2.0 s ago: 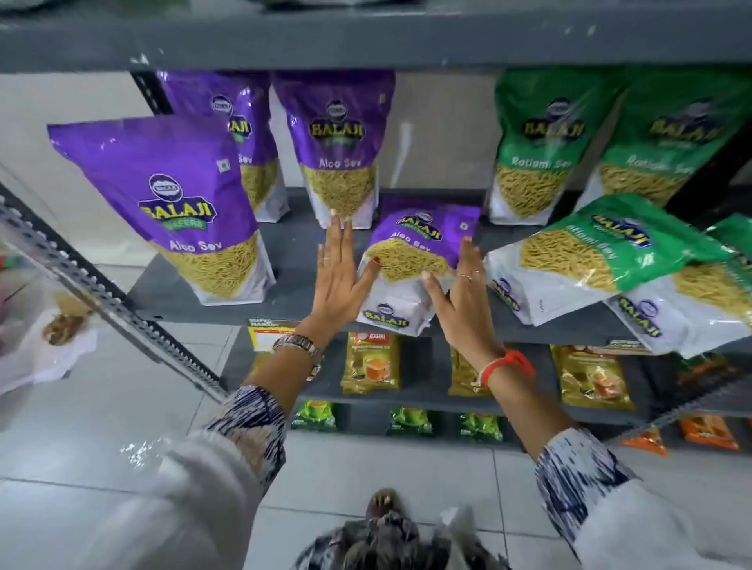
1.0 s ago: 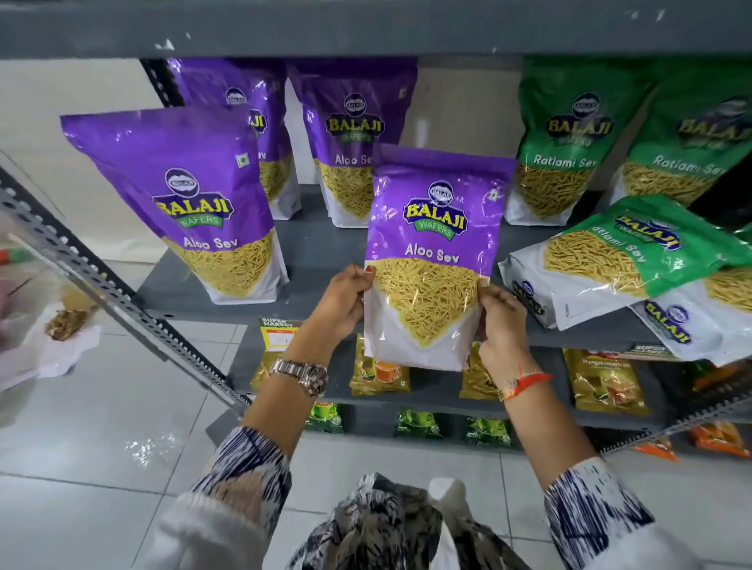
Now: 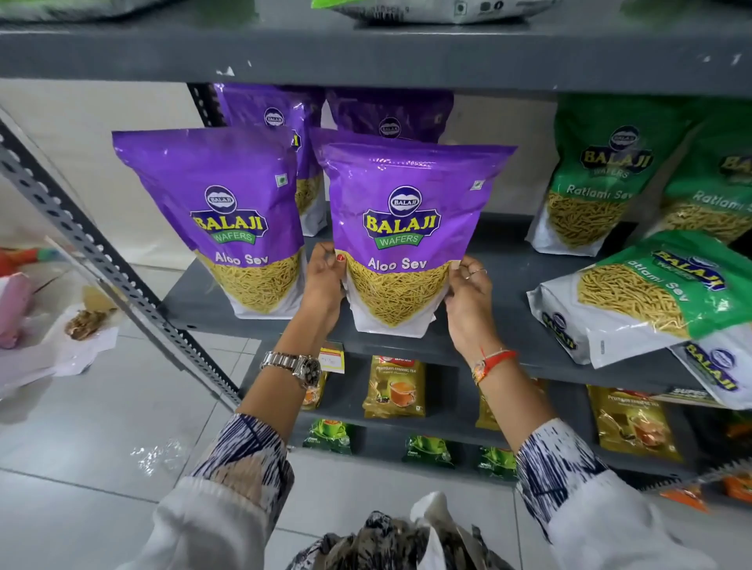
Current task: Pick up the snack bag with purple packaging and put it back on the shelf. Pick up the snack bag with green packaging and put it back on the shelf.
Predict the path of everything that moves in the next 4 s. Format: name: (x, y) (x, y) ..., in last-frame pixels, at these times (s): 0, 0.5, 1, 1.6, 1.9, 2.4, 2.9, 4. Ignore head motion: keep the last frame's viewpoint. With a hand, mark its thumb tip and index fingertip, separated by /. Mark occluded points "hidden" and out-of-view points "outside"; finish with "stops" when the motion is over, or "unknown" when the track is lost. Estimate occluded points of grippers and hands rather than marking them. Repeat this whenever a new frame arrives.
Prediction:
purple Balaji Aloo Sev bag: (399, 241) (382, 243) stops
green Balaji Ratlami Sev bag: (649, 291) (649, 291) (649, 291) (645, 295) (640, 307) (677, 283) (611, 260) (649, 247)
green Balaji Ratlami Sev bag: (725, 358) (725, 358) (725, 358) (725, 358) (725, 358) (725, 358) (725, 358) (741, 336)
left hand: (340, 261)/(345, 254) (346, 279)/(324, 265) (553, 273)/(550, 265) (616, 268)/(601, 274) (580, 284)/(590, 290) (570, 292)/(589, 293) (531, 272)/(546, 268) outside/(746, 291)
right hand: (453, 260)/(448, 256) (448, 275)/(452, 263) (663, 333)/(682, 339) (667, 335)/(664, 331) (675, 359)/(680, 349) (736, 348)/(742, 342) (663, 295)/(669, 290) outside

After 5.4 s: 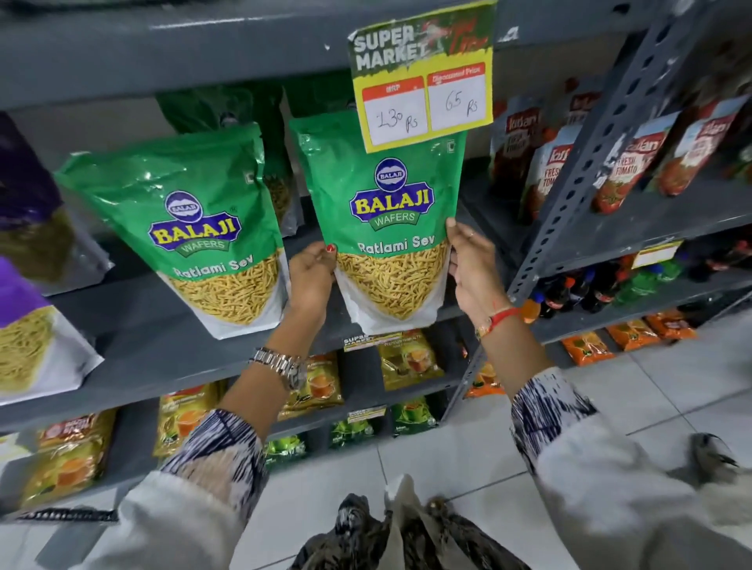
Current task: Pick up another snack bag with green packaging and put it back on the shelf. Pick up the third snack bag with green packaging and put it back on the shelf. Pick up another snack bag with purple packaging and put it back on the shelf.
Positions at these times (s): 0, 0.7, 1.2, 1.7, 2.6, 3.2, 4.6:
purple Balaji Aloo Sev bag: (26, 329) (26, 329) (26, 329) (26, 329) (26, 329) (26, 329) outside
green Balaji Ratlami Sev bag: (202, 241) (202, 241) (202, 241) (202, 241) (235, 246) (247, 245) (247, 245)
left hand: (331, 256)/(334, 250) (343, 242)/(343, 234) (340, 260)/(340, 249) (158, 293)/(141, 288) (166, 262)/(210, 252) (164, 274)/(198, 266) outside
right hand: (448, 226)/(433, 227) (429, 223)/(411, 220) (445, 230)/(435, 228) (281, 283)/(277, 277) (283, 257)/(296, 255) (297, 281)/(309, 275) (30, 317)/(48, 309)

